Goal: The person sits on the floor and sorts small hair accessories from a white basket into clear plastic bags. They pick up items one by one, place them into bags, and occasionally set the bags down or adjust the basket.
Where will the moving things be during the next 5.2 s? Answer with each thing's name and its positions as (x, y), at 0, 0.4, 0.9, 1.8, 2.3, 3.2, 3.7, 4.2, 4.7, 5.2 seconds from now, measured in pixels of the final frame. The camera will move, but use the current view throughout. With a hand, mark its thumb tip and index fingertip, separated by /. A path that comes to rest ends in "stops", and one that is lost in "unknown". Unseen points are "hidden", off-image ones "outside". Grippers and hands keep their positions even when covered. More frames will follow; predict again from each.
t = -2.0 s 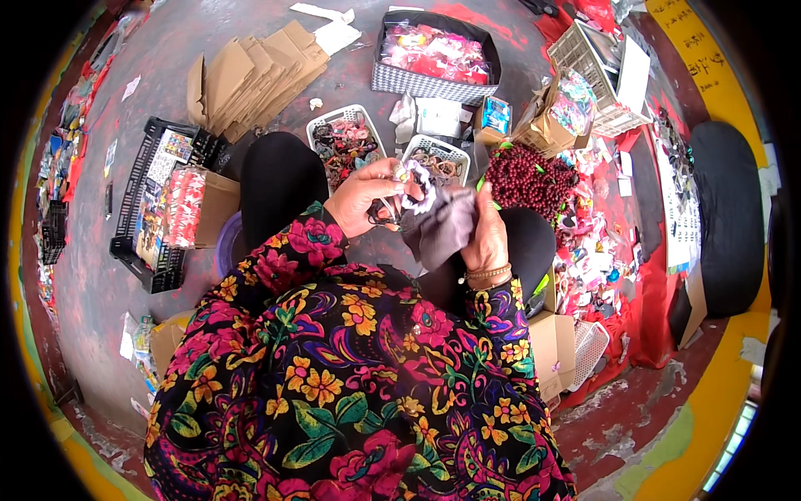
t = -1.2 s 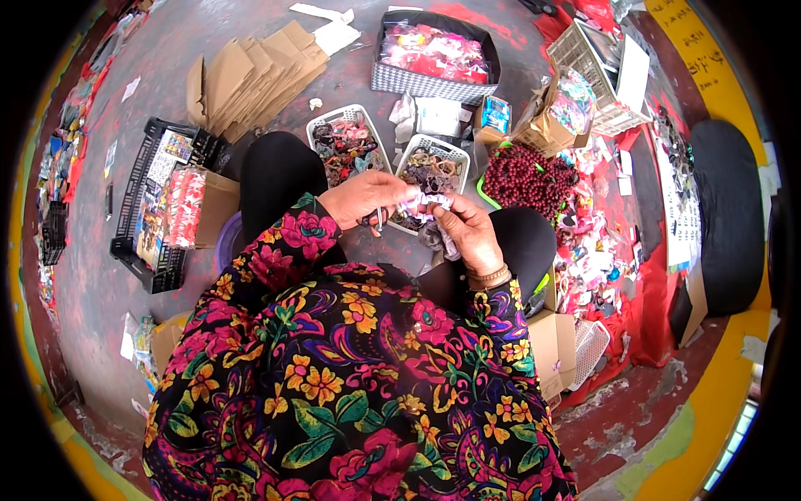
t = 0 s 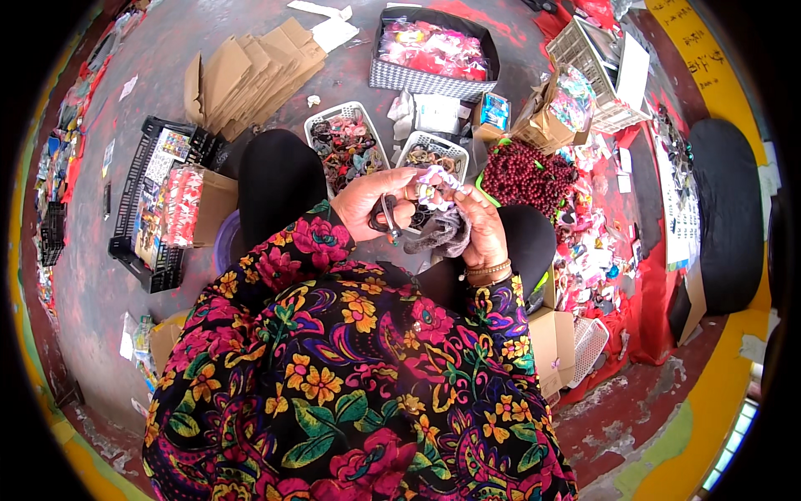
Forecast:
mauve-grey cloth: (443, 232) (476, 223) (505, 225) (500, 222) (473, 215) (435, 221) (439, 223) (438, 226) (434, 228) (435, 237)
lavender and white scrunchie: (433, 187) (403, 179) (396, 195) (398, 202) hidden hidden hidden hidden hidden hidden
hair tie with black ribbon bow and silver ornament: (387, 217) (378, 204) (377, 212) (388, 206) (416, 172) (434, 181) (437, 195) (427, 186) (429, 180) (435, 196)
left hand: (406, 174)/(435, 179) (398, 175)/(409, 170) (392, 189)/(396, 186) (401, 187)/(403, 193) (400, 174)/(422, 150) (424, 188)/(433, 172) (421, 190)/(429, 189) (418, 186)/(418, 185) (418, 180)/(419, 184) (408, 175)/(406, 169)
right hand: (459, 195)/(458, 190) (523, 185)/(504, 182) (556, 201)/(540, 196) (545, 197)/(527, 188) (493, 198)/(490, 179) (451, 186)/(448, 180) (446, 192)/(442, 181) (433, 198)/(437, 181) (441, 192)/(439, 191) (458, 195)/(449, 184)

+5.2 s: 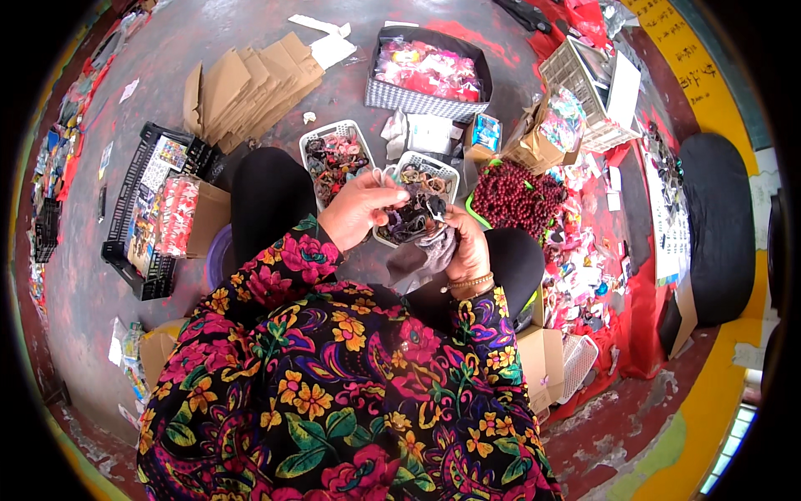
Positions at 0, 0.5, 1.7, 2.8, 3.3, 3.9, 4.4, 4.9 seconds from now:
mauve-grey cloth: (424, 256) (426, 258) (433, 259) (411, 235) (444, 220) (426, 236) (434, 230) (423, 249)
hair tie with black ribbon bow and silver ornament: (425, 215) (419, 223) (414, 225) (409, 198) (413, 197) (419, 209) (399, 196) (415, 203)
left hand: (399, 194)/(397, 189) (413, 222)/(419, 214) (413, 212)/(414, 214) (409, 205)/(419, 199) (403, 190)/(410, 182) (419, 211)/(419, 194) (399, 196)/(400, 182) (419, 220)/(416, 189)
right hand: (447, 215)/(439, 204) (433, 225)/(430, 227) (426, 231)/(425, 229) (425, 211)/(426, 197) (469, 198)/(468, 190) (454, 203)/(456, 199) (456, 205)/(456, 191) (427, 211)/(428, 203)

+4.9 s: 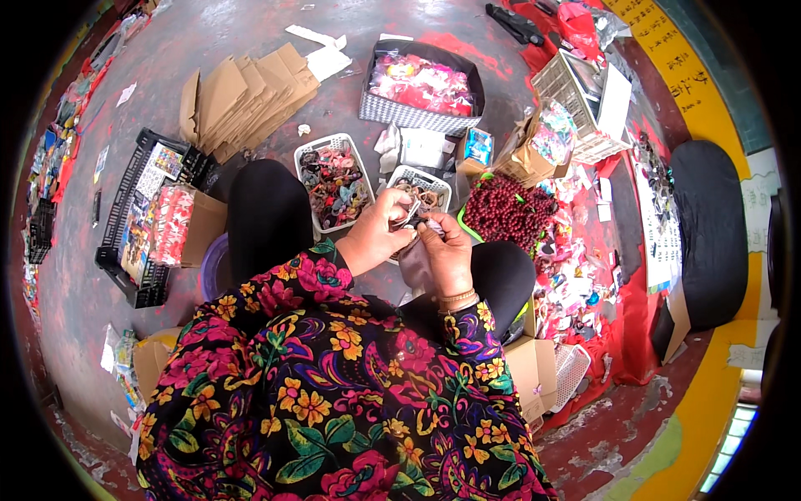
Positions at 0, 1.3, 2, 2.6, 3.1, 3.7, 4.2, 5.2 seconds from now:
mauve-grey cloth: (417, 263) (404, 265) (416, 260) (411, 276) (413, 268) (401, 251) (408, 263) (407, 270)
hair tie with black ribbon bow and silver ornament: (409, 218) (374, 248) (357, 232) (387, 253) (366, 261) (390, 208) (407, 226) (411, 220)
left hand: (412, 235)/(410, 204) (373, 253)/(380, 230) (350, 232)/(352, 212) (385, 255)/(389, 233) (368, 259)/(376, 241) (389, 216)/(384, 197) (407, 240)/(404, 220) (404, 221)/(403, 217)
right hand: (421, 226)/(422, 218) (393, 260)/(393, 255) (444, 222)/(422, 221) (399, 254)/(394, 243) (403, 260)/(399, 252) (413, 234)/(412, 206) (422, 232)/(427, 224) (405, 233)/(406, 222)

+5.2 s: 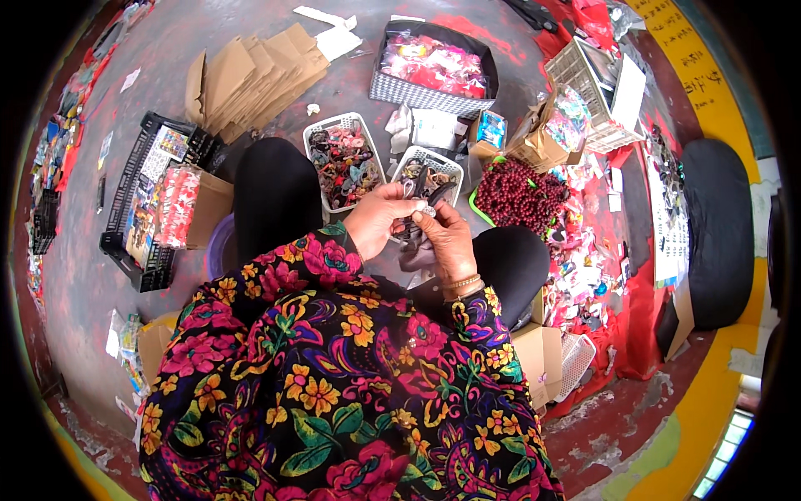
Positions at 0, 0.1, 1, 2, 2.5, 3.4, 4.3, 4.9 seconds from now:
mauve-grey cloth: (419, 252) (422, 242) (453, 233) (464, 212) (466, 217) (418, 254) (429, 235) (415, 241)
hair tie with black ribbon bow and silver ornament: (425, 200) (424, 199) (398, 182) (385, 164) (405, 180) (408, 210) stops
left hand: (418, 201)/(417, 197) (417, 200)/(417, 198) (395, 182)/(401, 184) (375, 170)/(381, 169) (398, 186)/(403, 181) (412, 220)/(423, 213) (404, 207)/(405, 198) (406, 210)/(405, 207)
right hand: (419, 213)/(419, 203) (428, 213)/(427, 205) (471, 214)/(468, 201) (493, 206)/(476, 190) (469, 211)/(458, 191) (432, 238)/(419, 225) (447, 221)/(433, 200) (423, 223)/(414, 209)

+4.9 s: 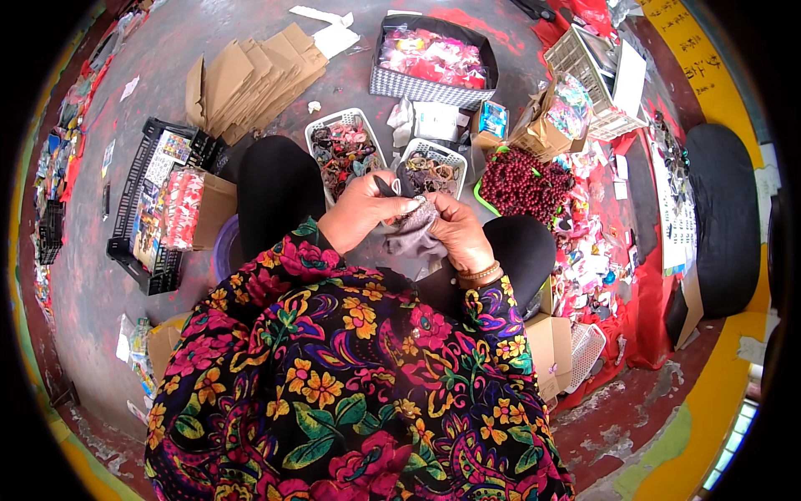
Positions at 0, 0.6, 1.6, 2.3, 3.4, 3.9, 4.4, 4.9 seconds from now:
mauve-grey cloth: (417, 233) (415, 249) (494, 241) (497, 226) (439, 199) (448, 202) (450, 197) (439, 209)
hair tie with black ribbon bow and silver ornament: (405, 198) (401, 196) (423, 212) hidden hidden hidden hidden hidden
white hair tie with green charm: hidden hidden hidden (423, 180) (423, 151) (424, 168) (433, 180) (431, 181)
left hand: (407, 202)/(406, 199) (400, 192)/(400, 188) (420, 203)/(419, 200) (409, 176)/(420, 189) (408, 137)/(423, 131) (421, 172)/(433, 151) (424, 184)/(439, 171) (432, 193)/(451, 177)
right hand: (424, 214)/(415, 201) (415, 231)/(404, 220) (536, 226)/(517, 201) (532, 221)/(512, 195) (474, 192)/(435, 152) (475, 175)/(468, 158) (468, 180)/(464, 159) (464, 178)/(443, 166)

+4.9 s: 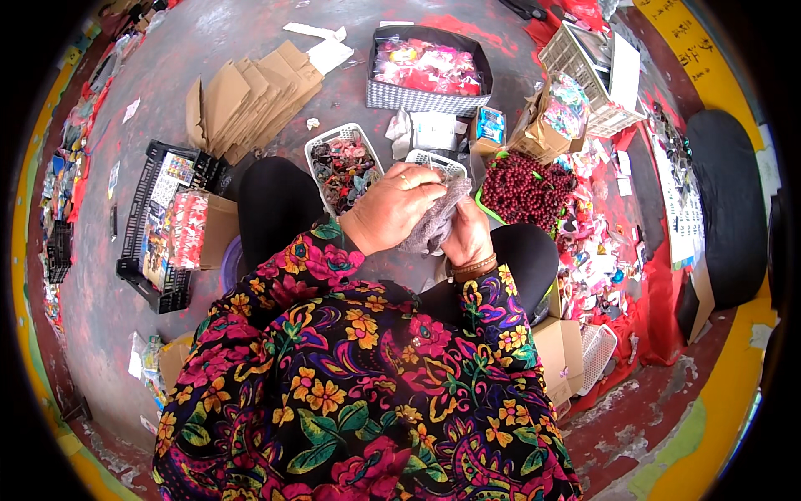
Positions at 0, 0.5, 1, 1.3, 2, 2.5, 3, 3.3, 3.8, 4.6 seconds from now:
mauve-grey cloth: (437, 219) (430, 224) (462, 197) (442, 206) (444, 212) (433, 223) (439, 222) (437, 215) (432, 231) (423, 240)
white hair tie with green charm: (426, 193) (424, 193) (412, 182) (429, 217) (424, 190) (424, 201) (423, 201) (422, 197) (421, 207) (416, 194)
left hand: (428, 204)/(445, 187) (415, 198)/(433, 182) (392, 171)/(404, 169) (421, 202)/(433, 197) (414, 195)/(424, 187) (416, 208)/(427, 198) (411, 197)/(419, 194) (408, 195)/(415, 192) (414, 197)/(427, 195) (409, 187)/(416, 187)
right hand: (459, 187)/(438, 176) (465, 200)/(429, 179) (493, 185)/(472, 158) (439, 204)/(434, 171) (468, 191)/(440, 173) (433, 211)/(422, 186) (449, 200)/(430, 182) (449, 200)/(437, 175) (447, 195)/(421, 193) (433, 201)/(425, 179)

